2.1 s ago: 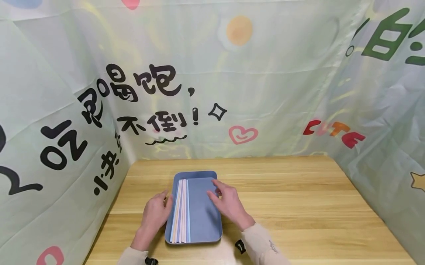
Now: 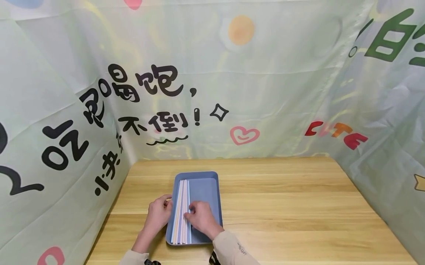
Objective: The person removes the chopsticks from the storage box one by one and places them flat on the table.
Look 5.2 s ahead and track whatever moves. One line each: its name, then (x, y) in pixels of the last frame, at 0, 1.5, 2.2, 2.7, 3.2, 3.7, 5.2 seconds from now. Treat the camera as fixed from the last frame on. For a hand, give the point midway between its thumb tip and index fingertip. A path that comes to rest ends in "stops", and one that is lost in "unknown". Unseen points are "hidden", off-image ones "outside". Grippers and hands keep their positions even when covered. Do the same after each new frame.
light blue chopstick: (189, 211) (191, 210) (193, 210) (198, 203) (214, 197) (225, 198) (229, 207)
right hand: (189, 213) (196, 217) (195, 218) (201, 209) (217, 201) (228, 203) (232, 212)

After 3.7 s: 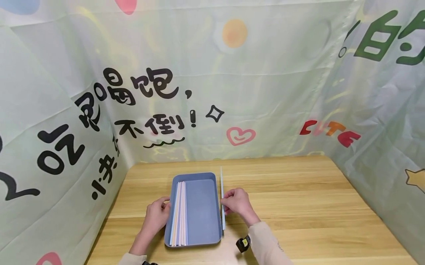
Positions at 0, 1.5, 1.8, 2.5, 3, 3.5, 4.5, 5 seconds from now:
light blue chopstick: (222, 198) (226, 207) stops
right hand: (225, 203) (229, 212) (230, 213) (231, 213) (225, 203) (217, 198) (201, 208) (194, 212)

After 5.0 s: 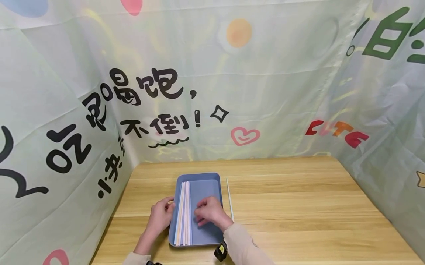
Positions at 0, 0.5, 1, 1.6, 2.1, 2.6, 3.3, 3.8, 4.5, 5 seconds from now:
periwinkle blue chopstick: (191, 212) (191, 212) (191, 212) (191, 212) (193, 212) (192, 212) (198, 206) (205, 203) (219, 203) (227, 202)
right hand: (199, 212) (194, 217) (193, 220) (194, 221) (195, 220) (196, 221) (201, 213) (209, 207) (222, 204) (231, 204)

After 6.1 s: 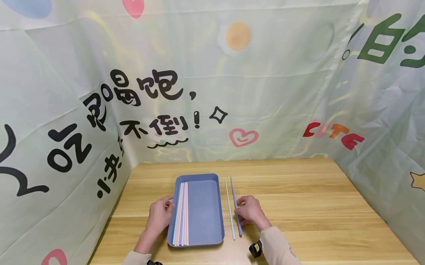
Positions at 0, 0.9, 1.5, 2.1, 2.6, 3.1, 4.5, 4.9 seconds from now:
right hand: (241, 211) (240, 213) (241, 213) (239, 208) (228, 202) (218, 202) (197, 217) (193, 221)

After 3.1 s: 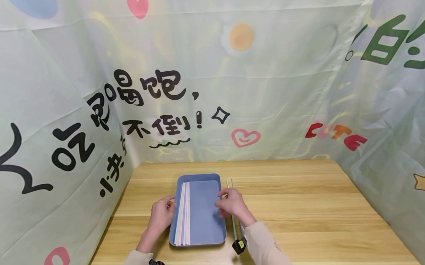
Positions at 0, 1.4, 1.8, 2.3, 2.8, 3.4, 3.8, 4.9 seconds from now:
pale pink chopstick: (189, 213) (189, 213) (189, 213) (189, 213) (189, 213) (191, 212) (191, 212) (198, 206)
right hand: (220, 202) (199, 217) (195, 221) (193, 223) (191, 224) (193, 223) (194, 224) (202, 216)

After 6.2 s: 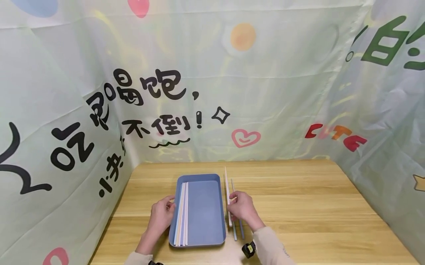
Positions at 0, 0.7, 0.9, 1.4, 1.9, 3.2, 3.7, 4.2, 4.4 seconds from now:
pale pink chopstick: (228, 197) (241, 200) (241, 201) (243, 205) stops
right hand: (233, 205) (247, 209) (249, 210) (249, 213) (249, 215) (227, 202) (213, 205) (202, 210) (198, 212)

